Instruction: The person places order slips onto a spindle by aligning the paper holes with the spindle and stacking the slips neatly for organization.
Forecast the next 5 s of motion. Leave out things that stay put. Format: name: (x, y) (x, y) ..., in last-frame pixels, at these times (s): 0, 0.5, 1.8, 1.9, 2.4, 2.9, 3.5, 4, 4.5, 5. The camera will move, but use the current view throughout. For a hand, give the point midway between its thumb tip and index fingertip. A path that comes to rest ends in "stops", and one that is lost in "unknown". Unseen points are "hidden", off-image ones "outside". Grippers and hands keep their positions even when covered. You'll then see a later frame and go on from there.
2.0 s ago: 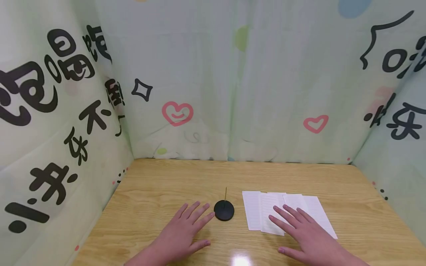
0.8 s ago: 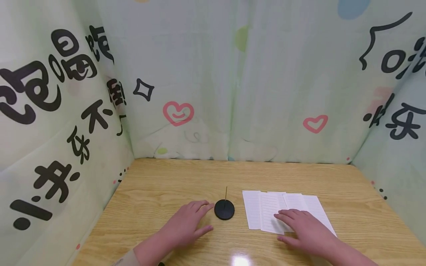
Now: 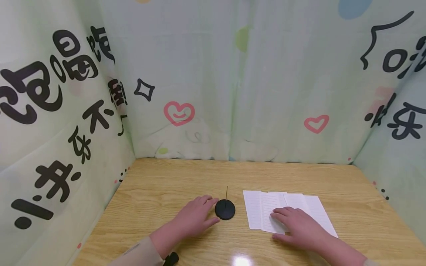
right hand: (275, 223) (271, 221) (274, 218) (275, 212) (278, 201) (278, 201) (276, 201) (275, 200) (280, 195) (283, 195)

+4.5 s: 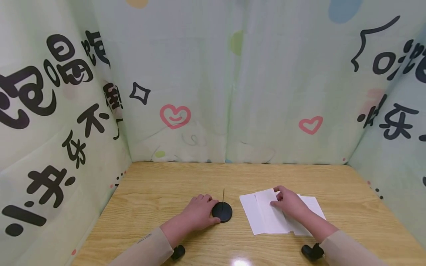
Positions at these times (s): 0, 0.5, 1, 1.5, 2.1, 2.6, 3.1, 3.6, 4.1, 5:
right hand: (276, 196) (279, 196) (280, 196) (282, 195) (282, 197) (280, 195) (277, 201) (282, 227) (284, 229) (280, 230)

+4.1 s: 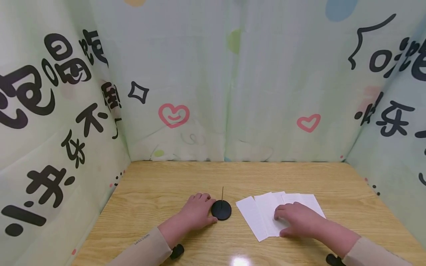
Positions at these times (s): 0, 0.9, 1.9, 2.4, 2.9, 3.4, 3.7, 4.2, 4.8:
white lined order slip: (270, 213) (269, 214) (271, 209) (271, 208) (271, 204) (274, 200) (275, 196) stops
left hand: (222, 209) (222, 209) (222, 209) (222, 210) (222, 210) (222, 209) (221, 208) (221, 204) (243, 221)
right hand: (282, 226) (279, 227) (277, 218) (279, 219) (281, 214) (285, 198) (289, 192) (286, 192) (282, 192)

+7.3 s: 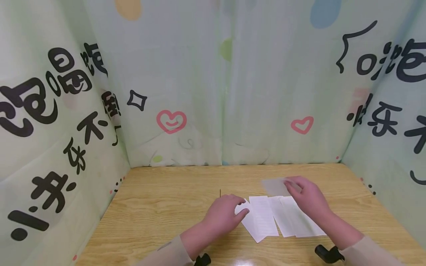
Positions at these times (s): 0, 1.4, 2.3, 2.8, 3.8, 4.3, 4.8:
white lined order slip: (277, 187) (253, 209) (244, 212) (242, 212) (236, 211) (230, 208) (227, 208)
left hand: (251, 205) (245, 200) (239, 201) (238, 201) (229, 196) (224, 190) (223, 185)
right hand: (288, 181) (259, 221) (261, 202) (255, 192) (243, 190) (238, 187) (236, 188)

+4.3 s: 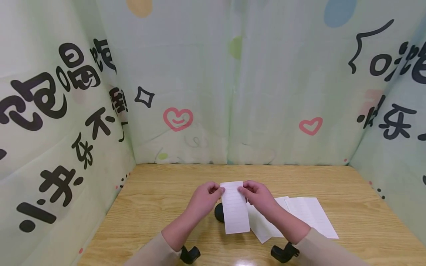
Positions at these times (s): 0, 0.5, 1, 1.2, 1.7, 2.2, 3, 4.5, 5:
white lined order slip: (235, 208) (233, 208) (234, 208) (233, 208) (233, 208) (233, 208) (233, 208) (232, 223) (232, 227)
left hand: (229, 189) (228, 184) (230, 184) (231, 185) (231, 185) (231, 186) (229, 188) (227, 201) (226, 207)
right hand: (244, 187) (242, 188) (242, 188) (242, 188) (242, 188) (242, 189) (242, 190) (241, 202) (241, 207)

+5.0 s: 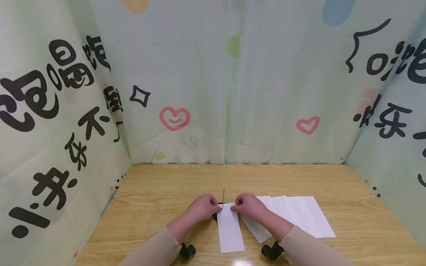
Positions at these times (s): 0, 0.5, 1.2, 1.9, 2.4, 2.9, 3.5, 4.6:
white lined order slip: (266, 205) (266, 205) (266, 205) (266, 216) (267, 215) (267, 214) (267, 207) (257, 201)
right hand: (239, 207) (239, 209) (253, 203) (271, 198) (272, 201) (270, 198) (274, 186) (264, 179)

